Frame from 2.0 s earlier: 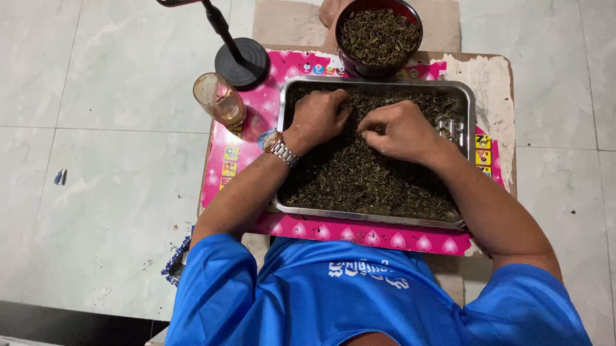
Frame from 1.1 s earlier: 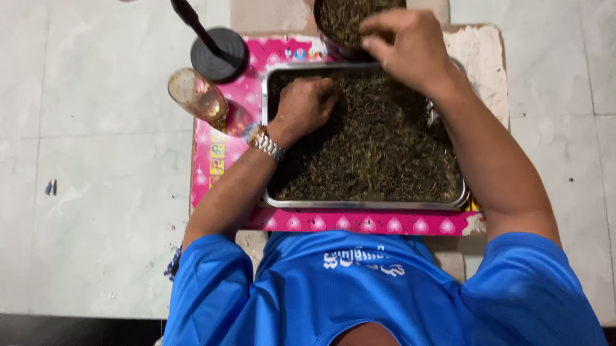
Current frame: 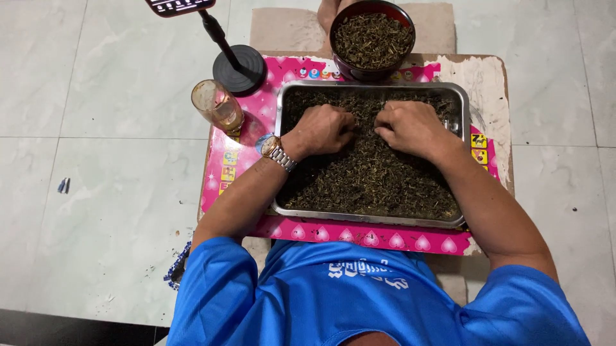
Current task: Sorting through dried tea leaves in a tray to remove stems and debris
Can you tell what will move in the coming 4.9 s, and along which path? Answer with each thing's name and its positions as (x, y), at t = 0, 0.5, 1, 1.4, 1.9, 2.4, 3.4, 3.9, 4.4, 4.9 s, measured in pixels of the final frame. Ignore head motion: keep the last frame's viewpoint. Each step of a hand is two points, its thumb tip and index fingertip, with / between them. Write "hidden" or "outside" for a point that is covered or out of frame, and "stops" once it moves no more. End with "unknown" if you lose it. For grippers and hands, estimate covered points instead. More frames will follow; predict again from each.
left hand: (348, 135)/(348, 129) (350, 136)/(348, 129) (353, 137)/(346, 127) (355, 142)/(349, 121) (356, 128)/(354, 118) (341, 114)/(339, 116) (343, 120)/(344, 118) (340, 121)/(342, 121) (342, 121)/(346, 119) (337, 115)/(339, 107)
right hand: (380, 130)/(379, 126) (381, 112)/(379, 111) (387, 70)/(391, 47) (384, 137)/(399, 120) (384, 117)/(377, 108) (392, 107)/(389, 99) (386, 119)/(384, 116) (378, 35)/(374, 26) (382, 112)/(380, 101) (360, 111)/(361, 106)

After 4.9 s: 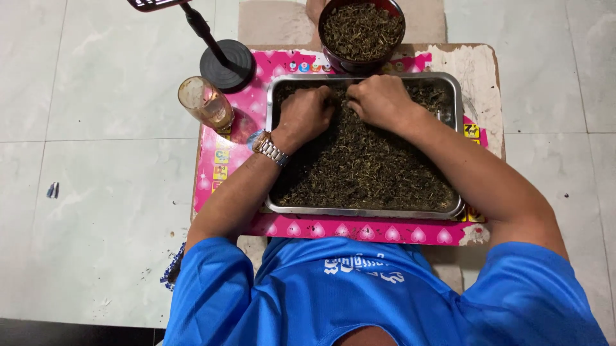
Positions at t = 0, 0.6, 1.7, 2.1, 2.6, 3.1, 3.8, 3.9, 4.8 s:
small dried tea stem: hidden (351, 113) (349, 108) (346, 90) hidden hidden hidden hidden hidden
left hand: (329, 109)/(330, 101) (344, 116)/(346, 107) (344, 109)/(347, 107) (343, 91)/(346, 89) (329, 70)/(337, 73) (357, 152)/(358, 120) (346, 134)/(348, 129) (353, 133)/(352, 126) (345, 131)/(343, 122)
right hand: (351, 105)/(352, 100) (356, 118)/(358, 121) (354, 113)/(352, 110) (371, 105)/(367, 99) (395, 119)/(399, 108) (365, 140)/(360, 111) (379, 120)/(375, 115) (381, 115)/(382, 109) (371, 121)/(371, 120)

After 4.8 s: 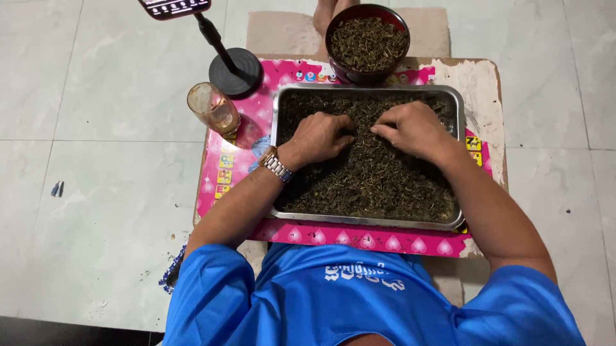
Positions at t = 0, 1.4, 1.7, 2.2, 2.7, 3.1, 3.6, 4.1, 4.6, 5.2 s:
right hand: (375, 130)/(375, 129) (390, 135)/(393, 133) (394, 132)/(394, 133) (384, 45)/(385, 36) (358, 128)/(358, 120) (363, 125)/(364, 125) (364, 95)/(364, 97) (384, 75)/(378, 73) (385, 134)/(385, 131) (379, 124)/(381, 124)

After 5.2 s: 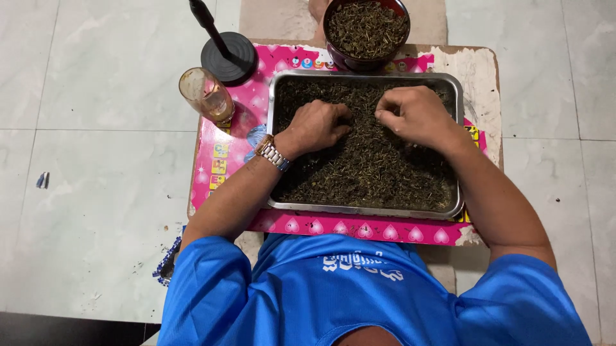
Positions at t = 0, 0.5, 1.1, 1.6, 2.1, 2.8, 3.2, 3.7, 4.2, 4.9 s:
left hand: (346, 129)/(346, 119) (344, 129)/(347, 119) (345, 129)/(345, 122) (344, 128)/(346, 121) (345, 129)/(345, 121) (349, 128)/(348, 121) (347, 119)/(346, 117) (349, 110)/(353, 109) (352, 31)/(357, 30) (353, 69)/(354, 64)
right hand: (378, 113)/(380, 113) (387, 27)/(380, 27) (366, 109)/(363, 102) (358, 107)/(358, 106) (367, 66)/(369, 66) (367, 130)/(367, 117) (372, 120)/(373, 112) (375, 116)/(372, 109) (373, 122)/(370, 116) (371, 121)/(371, 118)

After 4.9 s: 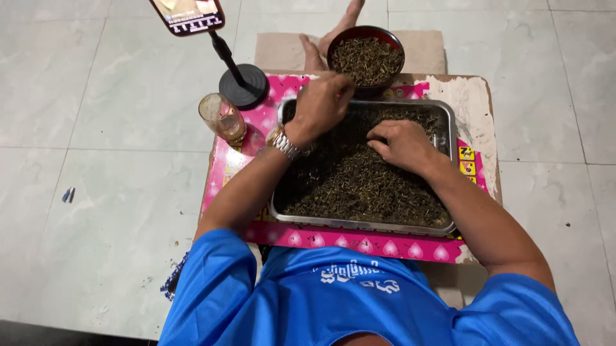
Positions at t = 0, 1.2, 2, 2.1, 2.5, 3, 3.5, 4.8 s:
left hand: (352, 94)/(352, 89) (343, 146)/(343, 136) (337, 135)/(340, 134) (336, 136)/(342, 135) (339, 139)/(340, 136) (338, 138)/(340, 136) (340, 143)/(342, 139) (347, 131)/(345, 120)
right hand: (369, 141)/(369, 138) (374, 143)/(375, 137) (382, 133)/(380, 122) (375, 126)/(371, 116) (365, 128)/(366, 123) (368, 127)/(369, 124) (368, 136)/(369, 135) (372, 130)/(373, 115)

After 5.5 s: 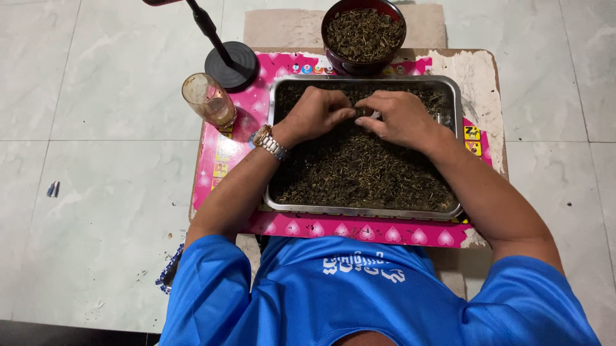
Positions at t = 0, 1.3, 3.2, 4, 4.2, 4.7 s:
left hand: (353, 113)/(353, 109) (364, 116)/(362, 110) (372, 88)/(366, 92) (433, 123)/(426, 119) (409, 114)/(402, 112) (328, 114)/(326, 108)
right hand: (359, 119)/(359, 107) (360, 109)/(363, 116) (228, 186)/(232, 174) (249, 210)/(238, 172) (316, 241)/(287, 227) (376, 111)/(375, 104)

